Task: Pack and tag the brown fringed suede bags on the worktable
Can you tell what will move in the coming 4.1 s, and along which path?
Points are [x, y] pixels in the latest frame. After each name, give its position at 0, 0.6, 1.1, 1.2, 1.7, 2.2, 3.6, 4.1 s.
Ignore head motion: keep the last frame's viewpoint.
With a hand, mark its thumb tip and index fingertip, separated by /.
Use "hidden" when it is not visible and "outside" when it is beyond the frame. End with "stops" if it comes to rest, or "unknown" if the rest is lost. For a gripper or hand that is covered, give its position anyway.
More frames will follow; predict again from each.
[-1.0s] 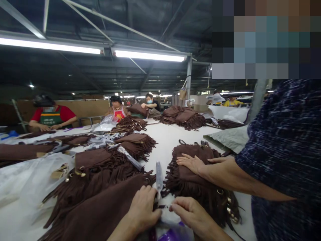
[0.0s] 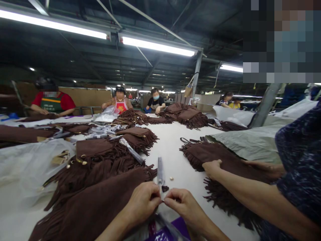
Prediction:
brown fringed suede bag: [98, 209] [99, 205] [99, 205] [98, 205] [96, 206] [94, 209] [91, 209] [94, 209]
left hand: [157, 200]/[159, 205] [152, 204]/[159, 194] [147, 199]/[154, 197] [147, 199]/[154, 198] [147, 198]/[155, 197] [146, 197]/[154, 196] [144, 183]/[146, 186] [152, 188]/[155, 191]
right hand: [163, 200]/[164, 208] [167, 198]/[169, 205] [163, 199]/[161, 204] [162, 198]/[160, 203] [160, 198]/[161, 205] [160, 196]/[160, 204] [149, 184]/[150, 190] [152, 182]/[151, 186]

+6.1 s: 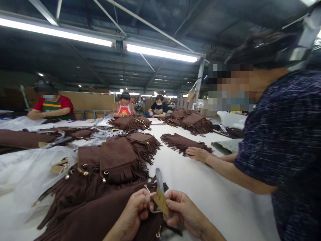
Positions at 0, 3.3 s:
brown fringed suede bag: [100, 218] [217, 187]
brown fringed suede bag: [119, 157] [101, 187]
left hand: [150, 199]/[147, 200] [106, 182]/[117, 178]

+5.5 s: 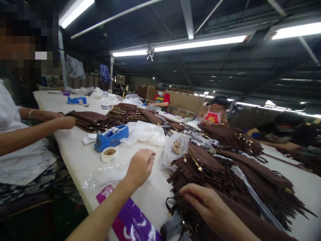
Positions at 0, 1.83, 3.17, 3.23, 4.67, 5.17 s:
brown fringed suede bag: [236, 218] [236, 218] outside outside hidden hidden
left hand: [153, 161]/[158, 160] [151, 179]/[152, 178] outside outside [212, 148]/[209, 145] unknown
right hand: [184, 195]/[181, 201] [159, 171]/[159, 170] outside outside unknown

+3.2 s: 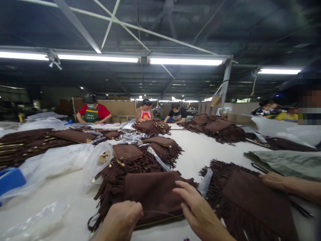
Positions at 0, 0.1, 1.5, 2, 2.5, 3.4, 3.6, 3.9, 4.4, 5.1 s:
brown fringed suede bag: [150, 195] [151, 194] hidden hidden hidden [143, 194] [143, 194] [143, 194] [143, 194] [150, 195]
coiled plastic-wrapped strap with gold clasp: hidden hidden [139, 144] [136, 146] [132, 149] [166, 171] [171, 177] [189, 208] outside outside
left hand: [135, 212]/[137, 222] [141, 213]/[143, 222] [138, 145]/[137, 143] unknown

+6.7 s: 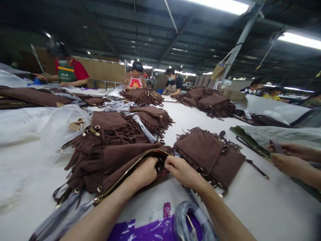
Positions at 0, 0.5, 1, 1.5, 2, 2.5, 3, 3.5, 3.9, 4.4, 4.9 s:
coiled plastic-wrapped strap with gold clasp: [193, 224] [192, 221] [191, 219] [183, 218] [183, 215] [182, 208] [178, 200] [180, 206] [180, 204] [178, 201] [177, 202]
left hand: [155, 166]/[163, 164] [157, 167]/[165, 159] [157, 162]/[164, 161] [156, 161]/[163, 160] [158, 160]/[162, 161] [179, 165]/[173, 172] [175, 164]/[171, 170] [178, 167]/[170, 171] [172, 166]/[172, 167] [171, 165]/[167, 165] [169, 165]/[163, 165]
right hand: [167, 166]/[167, 171] [168, 164]/[168, 169] [169, 169]/[167, 173] [168, 167]/[163, 169] [165, 166]/[163, 165] [179, 156]/[171, 147] [186, 147]/[179, 154] [180, 153]/[176, 155] [176, 157]/[175, 157] [172, 160]/[170, 164] [169, 164]/[168, 168]

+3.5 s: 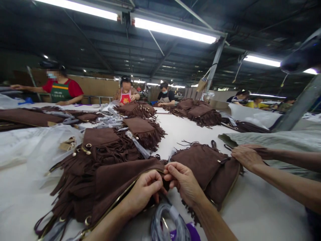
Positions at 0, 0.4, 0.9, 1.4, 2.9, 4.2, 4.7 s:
brown fringed suede bag: [118, 187] [119, 186] [118, 186] [118, 187] [132, 204] [125, 198] hidden
left hand: [166, 182]/[160, 187] [161, 181]/[162, 182] [160, 180]/[156, 181] [158, 180]/[153, 181] [105, 218]/[117, 216] unknown
right hand: [167, 167]/[165, 170] [164, 172]/[164, 172] [160, 175]/[160, 179] [159, 180]/[158, 184] [131, 229]/[120, 225] [150, 228]/[140, 213] [192, 210]/[190, 216]

